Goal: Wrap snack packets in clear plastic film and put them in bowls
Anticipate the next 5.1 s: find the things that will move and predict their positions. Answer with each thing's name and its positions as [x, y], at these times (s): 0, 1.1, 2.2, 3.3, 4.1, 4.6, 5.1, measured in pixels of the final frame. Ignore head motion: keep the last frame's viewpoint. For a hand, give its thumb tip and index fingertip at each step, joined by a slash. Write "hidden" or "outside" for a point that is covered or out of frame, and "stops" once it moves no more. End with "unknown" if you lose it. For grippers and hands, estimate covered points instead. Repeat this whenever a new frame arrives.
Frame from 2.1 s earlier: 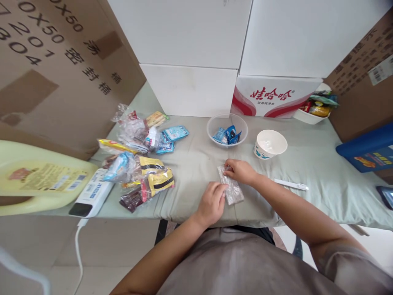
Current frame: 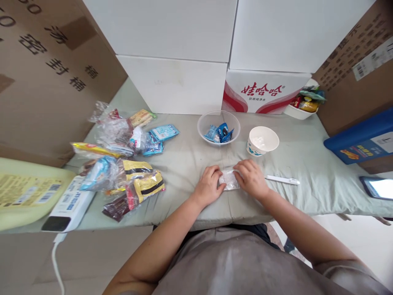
clear plastic film sheet: [143, 188] [143, 188] [194, 190] [213, 191] [221, 195] [223, 192] [221, 188]
white utility knife: [282, 179] [282, 179] [259, 182] [273, 181] [280, 182] stops
brown snack packet with red ends: [132, 196] [132, 196] [194, 189] [219, 191] [226, 191] [223, 190] [212, 188]
left hand: [224, 182]/[225, 175] [219, 179]/[222, 178] [202, 208]/[209, 209] [199, 188]/[198, 187] [215, 202]/[222, 197] [216, 194]/[226, 179] [207, 191]/[216, 172]
right hand: [234, 172]/[232, 169] [249, 136]/[253, 138] [260, 185]/[255, 179] [273, 182]/[270, 177] [228, 229]/[231, 228] [234, 200]/[237, 178] [235, 198]/[235, 180]

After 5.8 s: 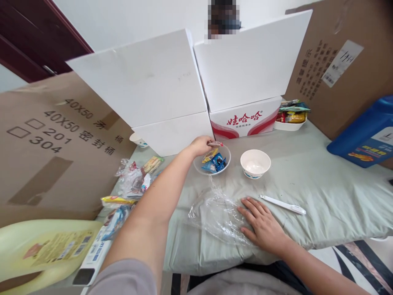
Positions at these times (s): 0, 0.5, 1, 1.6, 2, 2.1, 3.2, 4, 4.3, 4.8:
clear plastic film sheet: [220, 216] [221, 215] [231, 224] [225, 228] [228, 218] [229, 227] [224, 223] [221, 216] stops
brown snack packet with red ends: [214, 144] [220, 138] [222, 152] stops
left hand: [212, 149]/[215, 145] [224, 150]/[223, 154] [232, 195]/[229, 196] [220, 216]/[220, 201] [218, 214]/[216, 204] [224, 214]/[227, 204] [198, 277]/[200, 251] [189, 219]/[184, 207] [185, 218]/[179, 208] [207, 221]/[210, 214]
right hand: [243, 228]/[239, 209] [243, 227]/[238, 209] [243, 227]/[239, 208] [231, 226]/[227, 209] [237, 221]/[238, 202] [231, 227]/[228, 209] [274, 274]/[256, 240] [258, 212]/[258, 196] [256, 209]/[257, 194] [250, 207]/[248, 201]

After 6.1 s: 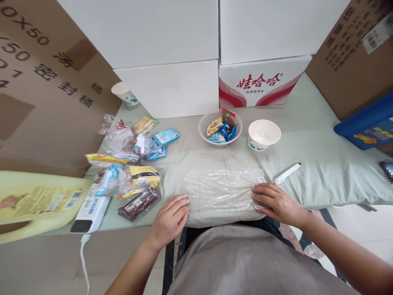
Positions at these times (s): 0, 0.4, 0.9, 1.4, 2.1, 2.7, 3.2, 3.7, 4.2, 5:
clear plastic film sheet: [223, 190] [225, 183] [226, 184] [226, 181] [228, 181] [236, 193] [220, 181] [211, 179] [218, 178] [223, 184]
left hand: [185, 211]/[191, 211] [194, 208]/[193, 204] [196, 201]/[198, 196] [190, 176]/[191, 176] [211, 198]/[205, 178] [231, 196]/[235, 189] [226, 210]/[235, 202] [216, 200]/[221, 195] [209, 180]/[212, 180] [219, 182]/[226, 178]
right hand: [259, 207]/[253, 199] [264, 188]/[259, 187] [261, 179]/[259, 177] [260, 177]/[259, 173] [247, 201]/[248, 176] [271, 218]/[259, 216] [227, 177]/[221, 179] [210, 168]/[209, 164] [220, 173]/[218, 163] [234, 202]/[227, 200]

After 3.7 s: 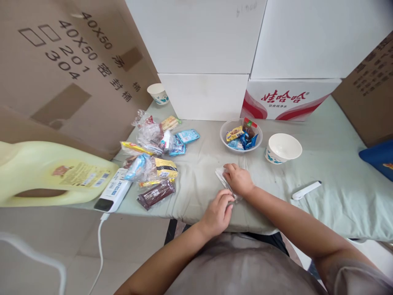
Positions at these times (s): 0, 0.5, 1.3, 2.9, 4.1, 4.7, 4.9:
clear plastic film sheet: [226, 183] [233, 183] [237, 190] [235, 184] hidden hidden hidden
clear plastic film sheet: hidden hidden hidden hidden hidden [181, 161] [201, 165]
pink and white snack packet: hidden hidden hidden hidden hidden [181, 160] [202, 163]
light blue snack packet in film: [136, 167] [136, 167] [136, 167] [136, 167] [136, 167] [152, 173] [156, 173]
left hand: [229, 204]/[235, 200] [224, 184]/[226, 184] [233, 188]/[240, 185] [226, 180]/[228, 177] [185, 184]/[187, 179] [188, 172]/[189, 173] [205, 173]/[199, 164]
right hand: [226, 173]/[224, 168] [235, 178]/[234, 169] [246, 211]/[239, 206] [239, 181]/[236, 177] [295, 185]/[291, 180] [295, 199]/[293, 190] [295, 201]/[294, 191]

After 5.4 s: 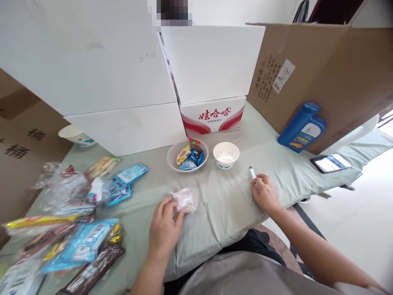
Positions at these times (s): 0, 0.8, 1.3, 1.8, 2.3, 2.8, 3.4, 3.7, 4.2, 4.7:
clear plastic film sheet: [185, 200] [211, 203] [194, 209] [194, 212] [194, 224] [198, 218] [204, 222] [197, 226] [193, 224] [192, 225]
white utility knife: [254, 176] [252, 184] [259, 189] stops
yellow snack packet with black stripe: hidden [209, 211] [198, 216] [200, 217] [194, 216] [196, 219] [199, 214] [163, 222] [192, 164] [183, 165]
pink and white snack packet: [185, 198] [204, 203] [199, 204] [198, 206] [197, 205] [193, 205] [201, 203] [162, 203] [194, 160] [176, 139]
left hand: [182, 208]/[177, 206] [201, 214]/[197, 201] [166, 218]/[164, 223] [188, 223]/[189, 210] [197, 239]/[204, 234] [193, 227]/[196, 203] [197, 221]/[202, 200] [159, 211]/[162, 200] [192, 164]/[195, 156] [174, 147]/[175, 138]
right hand: [254, 185]/[252, 183] [259, 186]/[252, 185] [220, 199]/[214, 191] [213, 201]/[212, 200] [209, 211]/[201, 212] [207, 193]/[200, 192] stops

